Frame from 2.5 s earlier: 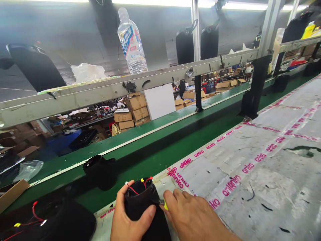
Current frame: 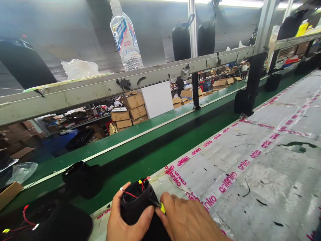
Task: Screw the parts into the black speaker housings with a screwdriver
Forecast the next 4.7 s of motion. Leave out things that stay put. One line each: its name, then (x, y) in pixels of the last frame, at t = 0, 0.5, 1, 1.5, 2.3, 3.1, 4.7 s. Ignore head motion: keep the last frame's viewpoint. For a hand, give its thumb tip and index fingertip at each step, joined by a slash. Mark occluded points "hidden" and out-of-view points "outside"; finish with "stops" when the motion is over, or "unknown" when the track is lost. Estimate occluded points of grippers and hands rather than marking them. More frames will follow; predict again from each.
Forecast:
yellow and black utility knife: (162, 208) (160, 208) (165, 206) (163, 206) (158, 218) (159, 204) (163, 205)
black speaker housing with wires: (141, 213) (140, 212) (143, 216) (142, 214) hidden (134, 218) (138, 219)
left hand: (148, 199)/(131, 185) (147, 198)/(131, 185) (139, 197)/(135, 181) (137, 197)/(133, 179) unknown
right hand: (159, 207)/(166, 211) (162, 208)/(163, 210) (161, 209)/(161, 206) (162, 208)/(160, 206) (153, 218)/(149, 200) (158, 206)/(155, 206) (180, 206)/(170, 209)

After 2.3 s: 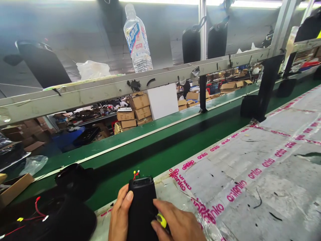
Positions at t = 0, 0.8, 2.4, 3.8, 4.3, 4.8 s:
yellow and black utility knife: (162, 220) (163, 206) (167, 207) (152, 184) (163, 180) (176, 213)
black speaker housing with wires: hidden (138, 218) (142, 219) (133, 213) (153, 217) (152, 227)
right hand: (157, 220)/(153, 202) (162, 208)/(159, 208) (185, 210)/(175, 213) (145, 193)/(144, 187) (149, 187)/(150, 183) (171, 220)/(174, 218)

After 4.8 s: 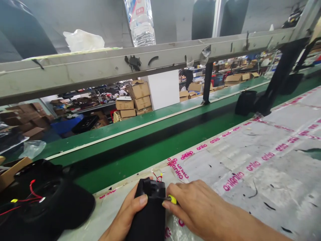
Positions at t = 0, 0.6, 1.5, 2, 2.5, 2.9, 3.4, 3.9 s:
yellow and black utility knife: (173, 199) (174, 204) (176, 211) (180, 187) (168, 202) (169, 202) (170, 204) (169, 207)
black speaker housing with wires: (148, 212) (148, 214) (153, 210) (143, 205) (143, 209) (144, 211) (144, 210) (145, 208)
left hand: (147, 190)/(153, 178) (148, 192)/(153, 180) (157, 198)/(153, 179) (141, 188)/(146, 176) (142, 194)/(148, 177) (144, 194)/(149, 177) (148, 196)/(148, 178) (150, 195)/(148, 176)
right hand: (167, 206)/(171, 204) (170, 205)/(176, 205) (185, 217)/(183, 219) (169, 187)/(173, 190) (162, 206)/(168, 205) (165, 205)/(169, 205) (172, 206)/(174, 207) (181, 210)/(177, 216)

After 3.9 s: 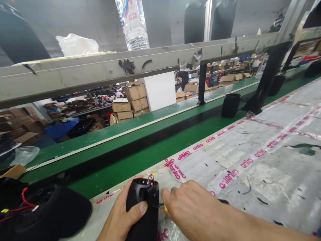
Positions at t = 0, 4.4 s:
yellow and black utility knife: (166, 208) (199, 181)
black speaker housing with wires: (142, 210) (88, 200)
right hand: (178, 210)/(174, 217) (193, 186)/(188, 180)

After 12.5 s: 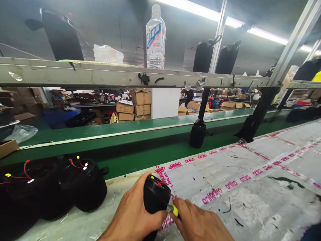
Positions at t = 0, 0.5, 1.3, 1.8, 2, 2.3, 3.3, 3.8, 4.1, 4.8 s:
yellow and black utility knife: (175, 211) (175, 208) (175, 206) (175, 207) (173, 206) (174, 204) (175, 197) (174, 196) (174, 199) (174, 199)
left hand: (160, 209)/(161, 178) (161, 210)/(161, 182) (161, 214)/(163, 181) (163, 211)/(161, 179) (162, 209)/(160, 182) (163, 208)/(160, 183) (161, 197)/(155, 172) (162, 200)/(157, 176) (162, 199)/(156, 176) (164, 199)/(157, 175)
right hand: (178, 211)/(174, 206) (176, 209)/(170, 204) (174, 207)/(172, 210) (173, 210)/(174, 211) (173, 208)/(175, 211) (179, 207)/(174, 209) (171, 199)/(168, 199) (172, 198)/(171, 199) (173, 200)/(174, 202) (173, 200)/(171, 199)

